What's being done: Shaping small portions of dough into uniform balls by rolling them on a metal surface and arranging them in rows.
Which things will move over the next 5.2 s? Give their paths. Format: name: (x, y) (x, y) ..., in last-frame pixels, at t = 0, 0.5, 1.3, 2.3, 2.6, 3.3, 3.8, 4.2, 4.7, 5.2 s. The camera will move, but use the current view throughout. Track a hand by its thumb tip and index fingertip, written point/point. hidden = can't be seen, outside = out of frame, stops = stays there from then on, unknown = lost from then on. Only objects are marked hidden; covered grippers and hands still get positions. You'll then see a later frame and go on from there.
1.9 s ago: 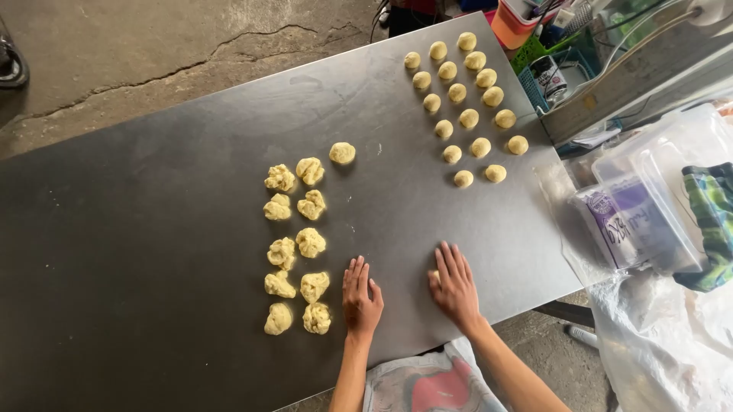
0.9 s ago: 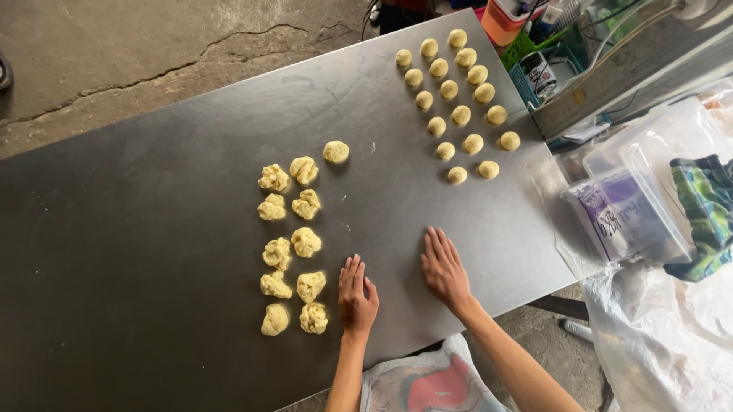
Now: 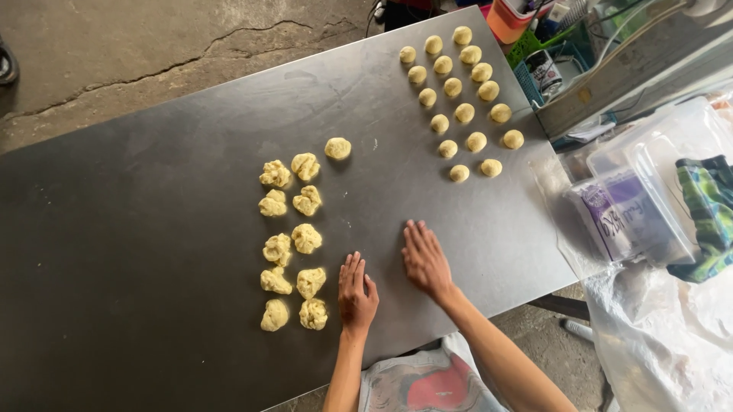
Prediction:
right hand: (404, 249)/(407, 230) (394, 270)/(398, 249) (434, 262)/(437, 244) (410, 244)/(411, 224) (408, 291)/(409, 270) (396, 256)/(396, 235) (390, 263)/(390, 242) (413, 293)/(414, 271) (425, 292)/(431, 271) (432, 277)/(433, 258)

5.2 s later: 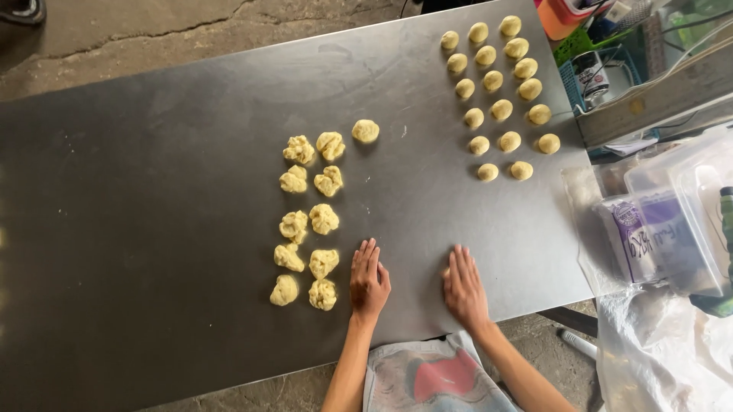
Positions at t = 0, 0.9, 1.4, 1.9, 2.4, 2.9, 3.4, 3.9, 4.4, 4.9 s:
right hand: (446, 274)/(449, 254) (423, 240)/(429, 221) (413, 249)/(417, 230) (411, 259)/(411, 240) (409, 267)/(420, 245) (413, 278)/(429, 253) (422, 295)/(431, 270) (425, 288)/(430, 267) (437, 283)/(439, 262) (446, 261)/(452, 242)

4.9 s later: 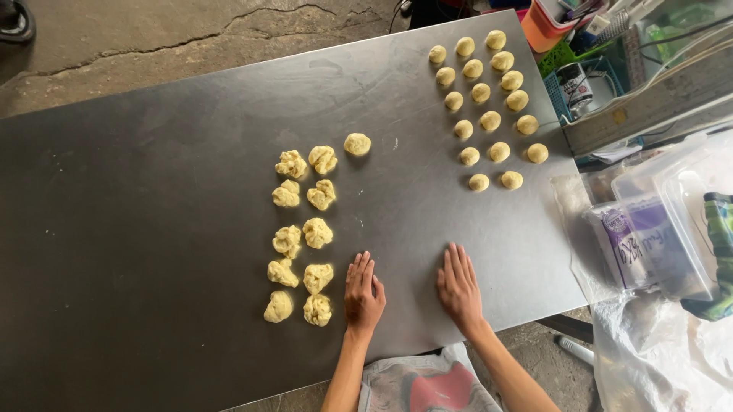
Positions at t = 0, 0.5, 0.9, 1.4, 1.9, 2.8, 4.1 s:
right hand: (441, 272)/(446, 253) (435, 257)/(441, 238) (410, 262)/(416, 239) (404, 266)/(408, 244) (400, 282)/(407, 258) (435, 287)/(444, 264) (419, 300)/(423, 280)

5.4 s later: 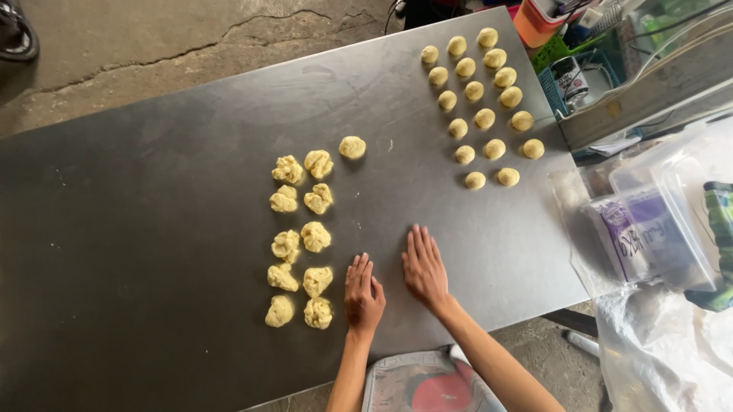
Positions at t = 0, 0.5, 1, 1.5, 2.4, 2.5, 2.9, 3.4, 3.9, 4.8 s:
right hand: (404, 255)/(410, 235) (402, 274)/(405, 254) (409, 289)/(414, 268) (430, 296)/(437, 273) (423, 249)/(428, 229) (436, 261)/(444, 241) (410, 253)/(413, 233) (407, 260)/(414, 240) (477, 239)/(463, 229) (410, 288)/(415, 268)

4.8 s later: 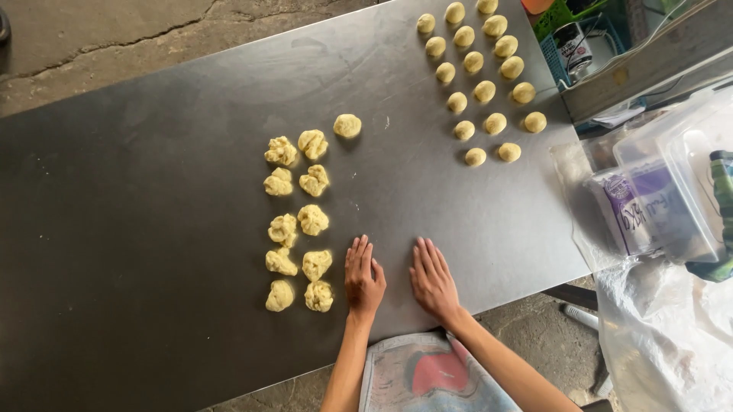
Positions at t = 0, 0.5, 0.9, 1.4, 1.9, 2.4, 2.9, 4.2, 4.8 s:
right hand: (411, 268)/(415, 248) (416, 277)/(418, 258) (440, 262)/(447, 241) (441, 237)/(446, 217) (433, 235)/(438, 217) (427, 231)/(429, 212) (425, 228)/(427, 210) (435, 262)/(440, 243) (433, 275)/(435, 255)

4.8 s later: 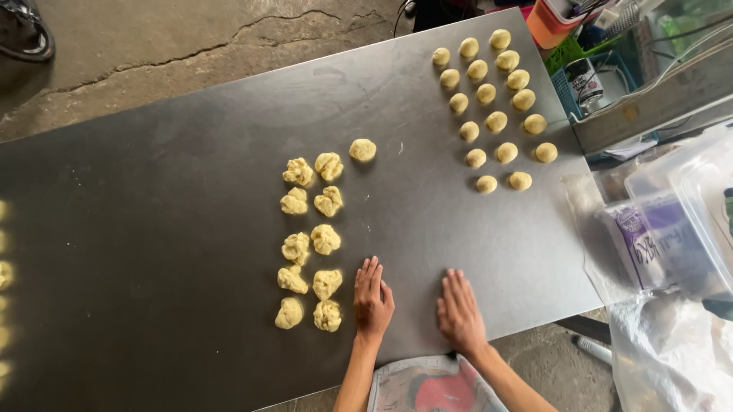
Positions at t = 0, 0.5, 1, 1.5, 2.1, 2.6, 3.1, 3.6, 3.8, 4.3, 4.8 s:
right hand: (441, 299)/(444, 280) (445, 282)/(449, 264) (445, 268)/(449, 250) (443, 265)/(446, 248) (443, 266)/(449, 247) (438, 257)/(440, 241) (427, 253)/(428, 235) (422, 264)/(422, 245) (453, 275)/(457, 258) (450, 261)/(454, 243) (448, 255)/(451, 237)

